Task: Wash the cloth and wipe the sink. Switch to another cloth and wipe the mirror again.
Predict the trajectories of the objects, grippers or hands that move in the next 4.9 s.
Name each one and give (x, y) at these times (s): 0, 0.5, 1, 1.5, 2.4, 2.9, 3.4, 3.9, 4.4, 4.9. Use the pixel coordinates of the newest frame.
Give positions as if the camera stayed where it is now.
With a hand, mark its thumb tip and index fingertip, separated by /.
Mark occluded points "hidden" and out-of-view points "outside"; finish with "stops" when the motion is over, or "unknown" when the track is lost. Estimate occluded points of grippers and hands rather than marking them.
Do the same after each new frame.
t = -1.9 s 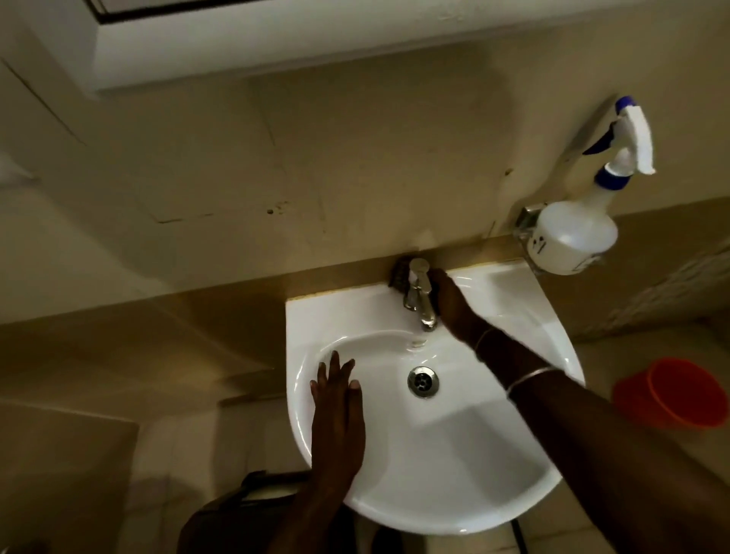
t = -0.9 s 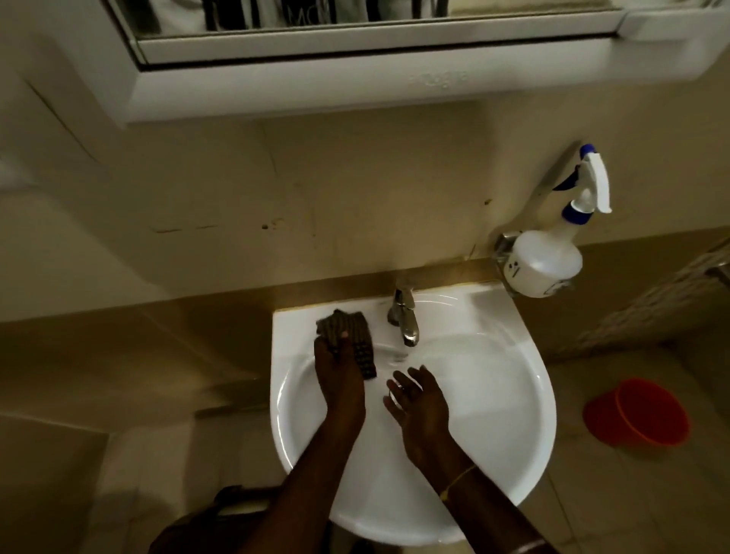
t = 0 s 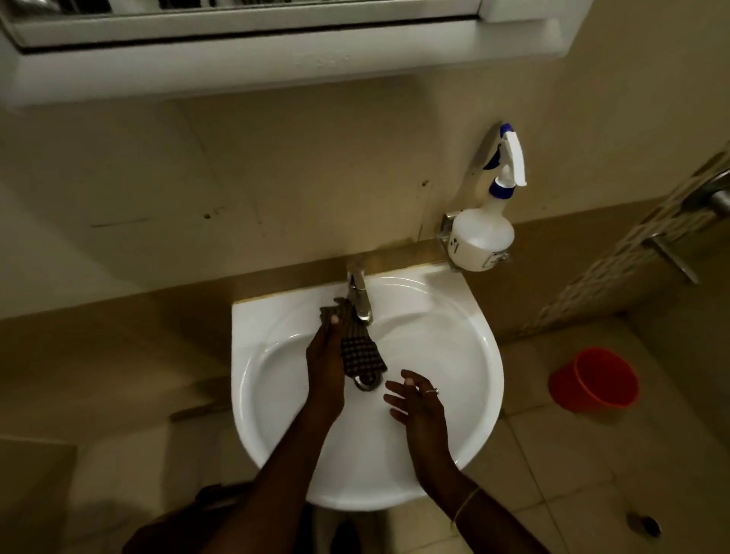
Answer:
dark brown checked cloth: (358, 346) (366, 423) (357, 518) outside outside outside outside outside outside hidden
beige plaid cloth: hidden hidden hidden outside outside outside outside outside (230, 544) (322, 442)
left hand: (337, 321)/(345, 316) (343, 399)/(354, 391) (322, 511)/(331, 485) outside outside outside outside outside outside (310, 533)/(306, 500)
right hand: (407, 383)/(400, 375) (386, 415)/(381, 407) (373, 520)/(372, 481) outside outside outside outside outside outside (349, 542)/(365, 474)

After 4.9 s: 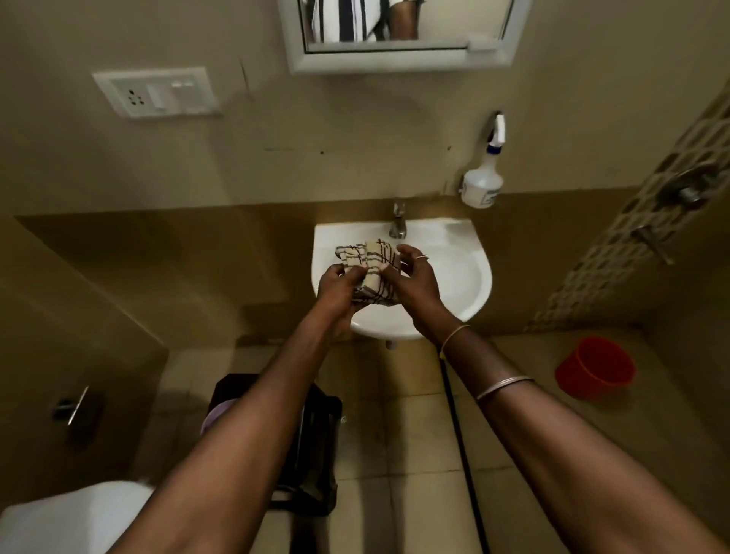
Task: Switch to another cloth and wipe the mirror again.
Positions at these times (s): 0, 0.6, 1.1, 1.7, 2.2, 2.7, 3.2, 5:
beige plaid cloth: (370, 271) (375, 239) (370, 231) (383, 232) (379, 213) (361, 77) outside outside
left hand: (366, 272)/(364, 268) (365, 234)/(363, 229) (358, 202)/(357, 195) (372, 207)/(371, 186) (356, 178)/(355, 157) (320, 23)/outside outside outside
right hand: (385, 268)/(395, 250) (398, 209)/(381, 220) (409, 223)/(413, 225) (405, 196)/(385, 204) (373, 185)/(372, 182) (341, 49)/(361, 46) outside outside

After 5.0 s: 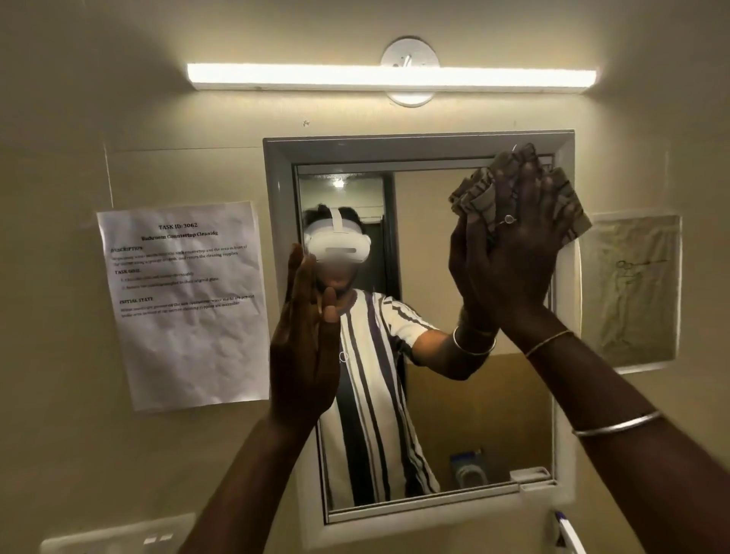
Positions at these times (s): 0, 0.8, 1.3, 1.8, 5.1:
beige plaid cloth: (521, 200) hidden hidden (376, 282) hidden

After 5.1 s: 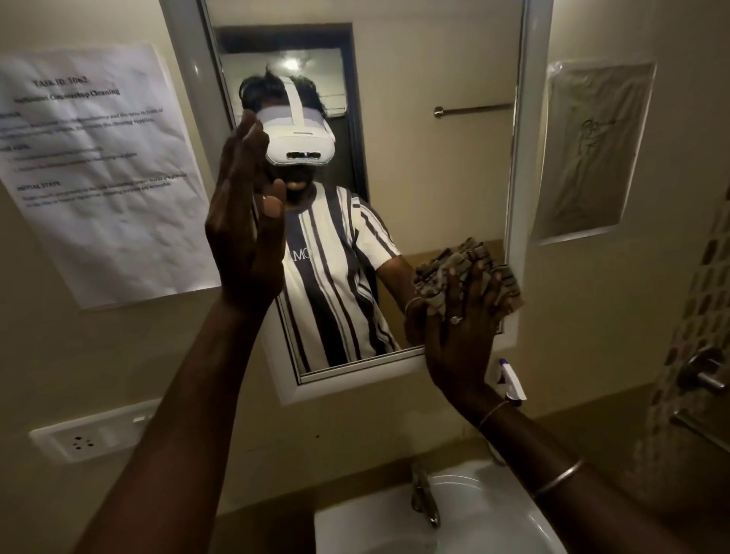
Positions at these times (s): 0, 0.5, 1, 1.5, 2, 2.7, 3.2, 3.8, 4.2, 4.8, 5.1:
beige plaid cloth: hidden (333, 350) (431, 344) (297, 374) (246, 161) outside outside (527, 29) (513, 252) (502, 332) (440, 352)

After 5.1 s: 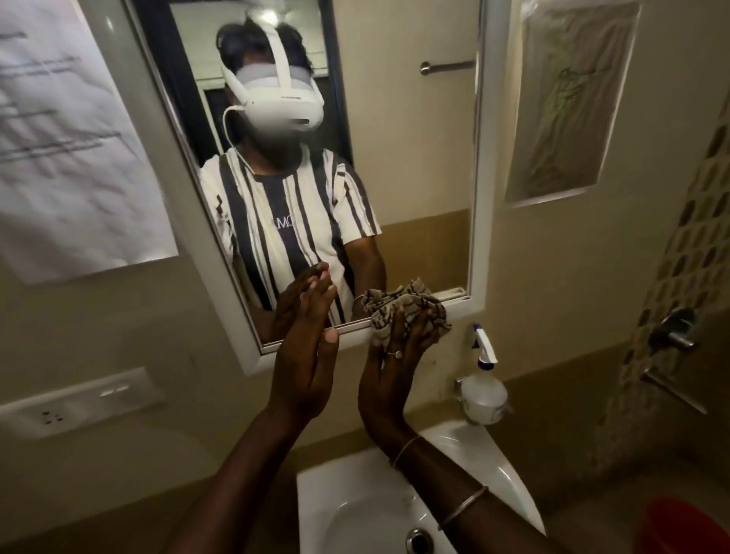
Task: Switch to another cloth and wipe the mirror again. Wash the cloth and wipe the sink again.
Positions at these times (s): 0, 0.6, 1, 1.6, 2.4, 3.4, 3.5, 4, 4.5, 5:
beige plaid cloth: (408, 318) (289, 369) (320, 426) (393, 428) (402, 458) (405, 475) (410, 492) (414, 479) (411, 435) (398, 518)
left hand: (334, 321)/(332, 280) (229, 387)/(243, 363) (311, 422)/(329, 418) (384, 426)/(391, 423) (391, 473)/(395, 458) (394, 483)/(399, 472) (398, 493)/(403, 481) (377, 477)/(377, 459) (364, 497)/(369, 476) (394, 520)/(404, 521)
right hand: (380, 334)/(409, 308) (275, 403)/(264, 365) (324, 455)/(318, 413) (401, 451)/(389, 414) (413, 505)/(406, 448) (407, 501)/(399, 460) (413, 504)/(405, 475) (411, 458)/(403, 467) (405, 429)/(396, 446) (428, 502)/(394, 499)

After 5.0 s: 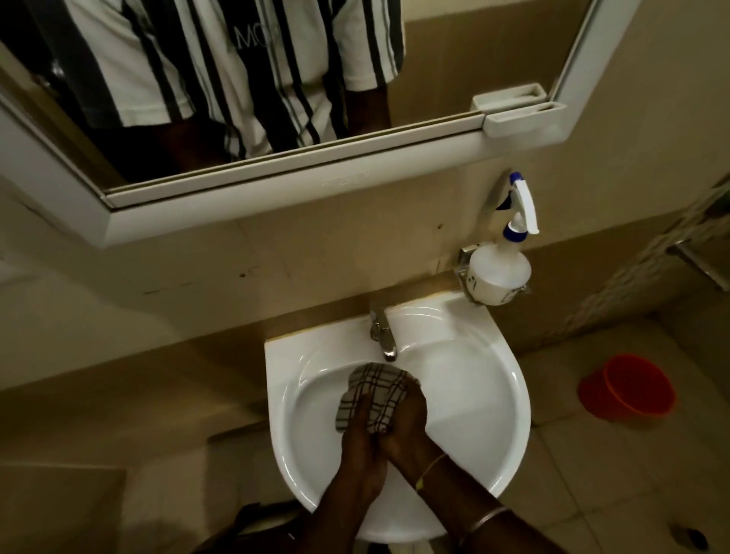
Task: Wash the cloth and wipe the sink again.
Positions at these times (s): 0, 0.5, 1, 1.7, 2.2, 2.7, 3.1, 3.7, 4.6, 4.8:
beige plaid cloth: (374, 395) (333, 353) (363, 320) (362, 355) (340, 334) (333, 337) (279, 351) (281, 361) (353, 528) (421, 520)
left hand: (370, 399)/(381, 396) (340, 350)/(333, 340) (373, 323)/(385, 326) (356, 353)/(359, 341) (365, 364)/(360, 334) (330, 369)/(326, 339) (300, 381)/(287, 344) (299, 405)/(293, 365) outside/(402, 520) outside/(463, 535)
right hand: (409, 381)/(371, 375) (407, 387)/(401, 386) (420, 415)/(416, 414) (409, 414)/(409, 415) (387, 412)/(385, 397) (306, 359)/(332, 329) (281, 373)/(284, 345) (277, 388)/(285, 356) outside/(375, 512) (460, 550)/(444, 499)

